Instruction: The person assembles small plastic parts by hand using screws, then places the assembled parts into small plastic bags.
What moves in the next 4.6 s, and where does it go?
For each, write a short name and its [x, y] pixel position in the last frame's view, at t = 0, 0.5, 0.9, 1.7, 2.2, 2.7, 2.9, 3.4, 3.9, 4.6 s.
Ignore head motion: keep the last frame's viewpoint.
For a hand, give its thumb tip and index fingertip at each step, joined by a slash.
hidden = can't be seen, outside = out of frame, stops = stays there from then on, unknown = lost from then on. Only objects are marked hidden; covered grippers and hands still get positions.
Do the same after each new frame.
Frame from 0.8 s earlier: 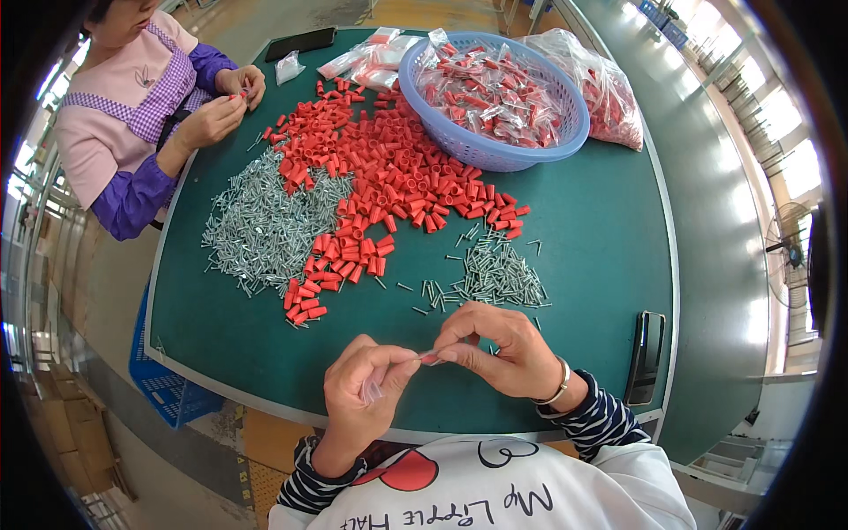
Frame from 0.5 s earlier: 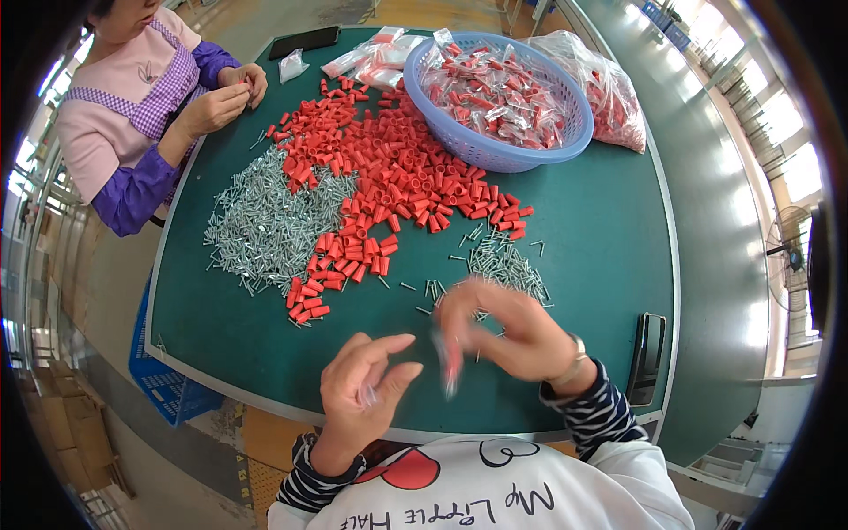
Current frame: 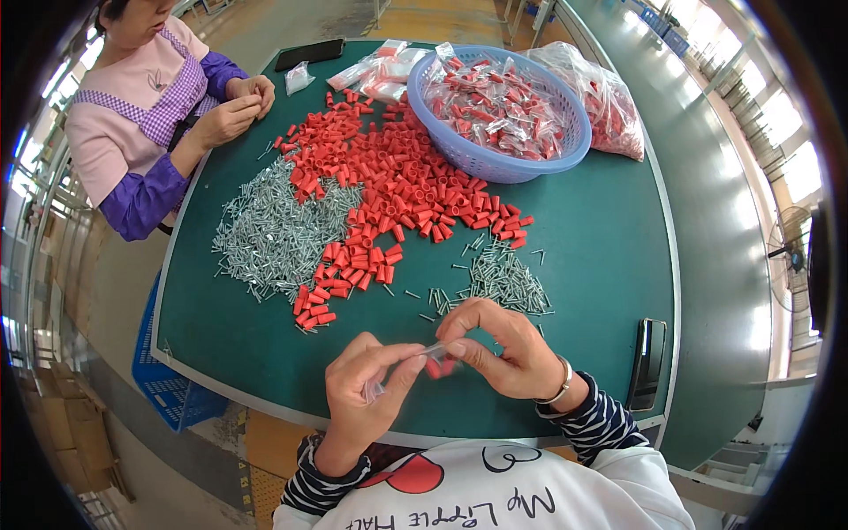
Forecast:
small clear bag with red plastic parts: [439, 362] [444, 352] [454, 353] hidden hidden hidden hidden hidden hidden hidden
bunch of empty clear plastic bags: [372, 390] [386, 392] [410, 372] [416, 378] [419, 381] [411, 375] [405, 380] [390, 393] [385, 399] [403, 397]
small empty clear zip bag: hidden hidden hidden hidden [428, 368] [438, 363] [444, 367] [445, 385] [426, 364] [438, 356]
left hand: [427, 365]/[415, 342] [426, 364]/[425, 358] [440, 352]/[439, 344] [434, 351]/[447, 318] [406, 348]/[434, 336] [393, 346]/[410, 347] [394, 353]/[412, 354] [432, 376]/[430, 368] [428, 378]/[414, 379] [430, 384]/[429, 375]
right hand: [452, 348]/[452, 342] [457, 348]/[455, 342] [454, 351]/[462, 345] [431, 373]/[430, 356] [438, 360]/[441, 349] [451, 355]/[452, 347] [450, 356]/[449, 349] [450, 371]/[447, 342] [448, 375]/[440, 366] [450, 380]/[451, 373]

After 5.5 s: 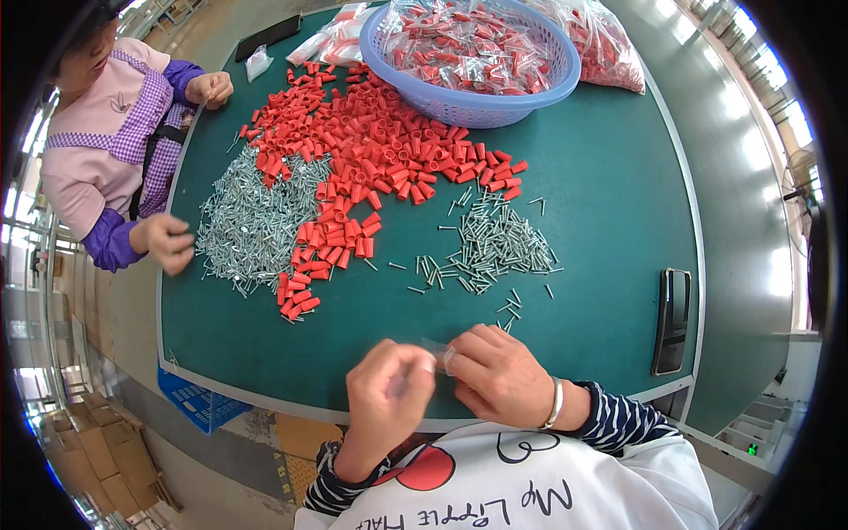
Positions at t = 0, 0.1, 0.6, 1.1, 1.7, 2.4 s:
bunch of empty clear plastic bags: [398, 383] [385, 374] [419, 390] [423, 382] [406, 376] hidden
small empty clear zip bag: [439, 355] [442, 355] [451, 350] [452, 365] [443, 357] [434, 348]
left hand: [425, 359]/[422, 360] [422, 349]/[422, 351] [454, 373]/[439, 331] [465, 383]/[460, 345] [453, 369]/[442, 338] [449, 360]/[430, 329]
right hand: [458, 385]/[442, 368] [459, 381]/[445, 366] [480, 374]/[467, 357] [479, 386]/[459, 369] [493, 291]/[494, 287] [449, 333]/[447, 328]

